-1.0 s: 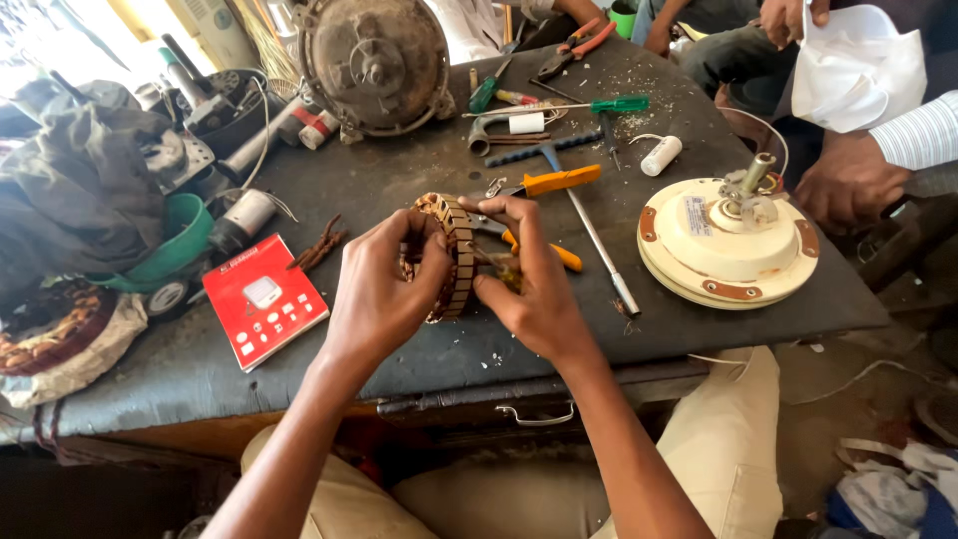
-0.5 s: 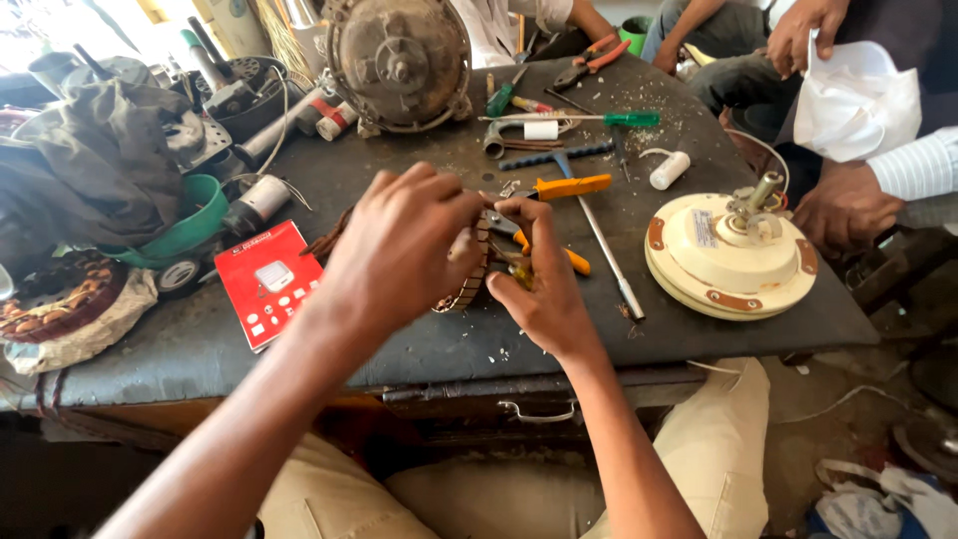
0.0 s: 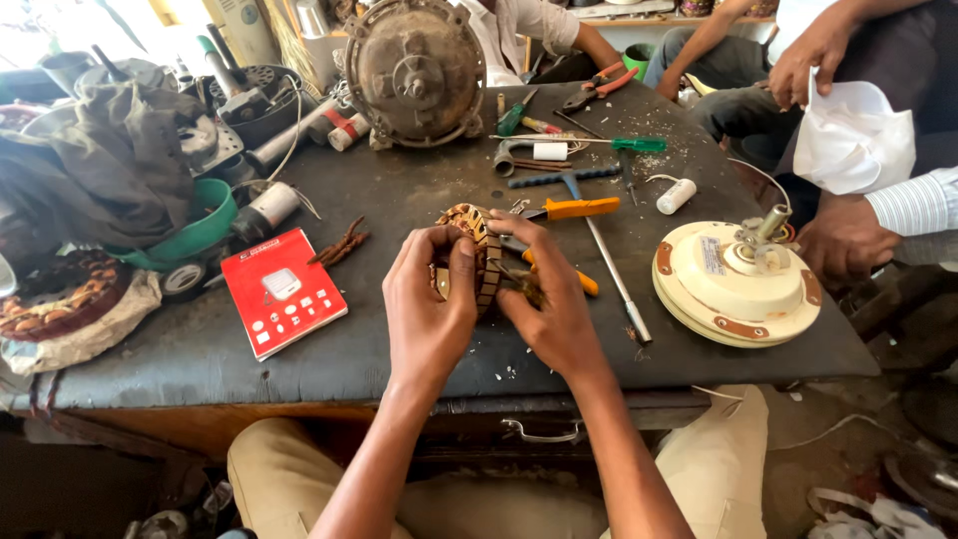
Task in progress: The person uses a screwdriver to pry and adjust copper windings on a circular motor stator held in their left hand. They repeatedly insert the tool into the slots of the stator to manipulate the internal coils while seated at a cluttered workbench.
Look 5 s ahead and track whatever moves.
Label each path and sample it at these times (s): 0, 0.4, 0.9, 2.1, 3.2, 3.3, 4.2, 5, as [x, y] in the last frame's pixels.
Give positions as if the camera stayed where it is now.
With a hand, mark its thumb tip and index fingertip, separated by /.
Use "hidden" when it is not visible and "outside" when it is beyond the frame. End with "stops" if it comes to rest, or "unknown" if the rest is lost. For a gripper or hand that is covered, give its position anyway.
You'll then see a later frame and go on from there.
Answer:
left hand: [465, 240]/[459, 239] [454, 250]/[456, 227] [486, 245]/[484, 234] [415, 278]/[434, 225] [452, 244]/[460, 242] [453, 247]/[459, 252] [455, 278]/[454, 229] [444, 242]/[452, 276]
right hand: [509, 294]/[495, 226] [509, 294]/[497, 225] [494, 287]/[496, 223] [472, 283]/[493, 224] stops

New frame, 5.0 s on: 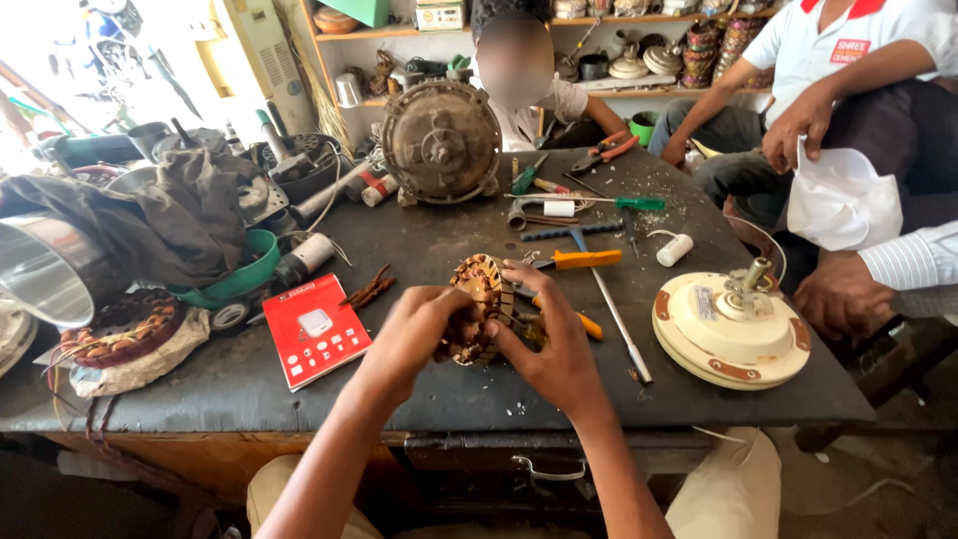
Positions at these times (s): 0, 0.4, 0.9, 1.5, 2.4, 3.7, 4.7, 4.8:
round motor stator with copper windings: [476, 308] [479, 306] [472, 303] [473, 305] [472, 303] [469, 301] [493, 298] [490, 299]
left hand: [461, 285]/[467, 315] [464, 314]/[475, 268] [478, 284]/[481, 315] [441, 318]/[460, 275] [410, 352]/[417, 386] [507, 451]/[496, 446] [489, 274]/[487, 266] [484, 264]/[479, 261]
right hand: [488, 324]/[507, 271] [491, 322]/[507, 271] [487, 320]/[506, 269] [487, 320]/[504, 270] [489, 319]/[506, 268] [487, 315]/[503, 265] [514, 328]/[521, 261] [515, 327]/[522, 264]

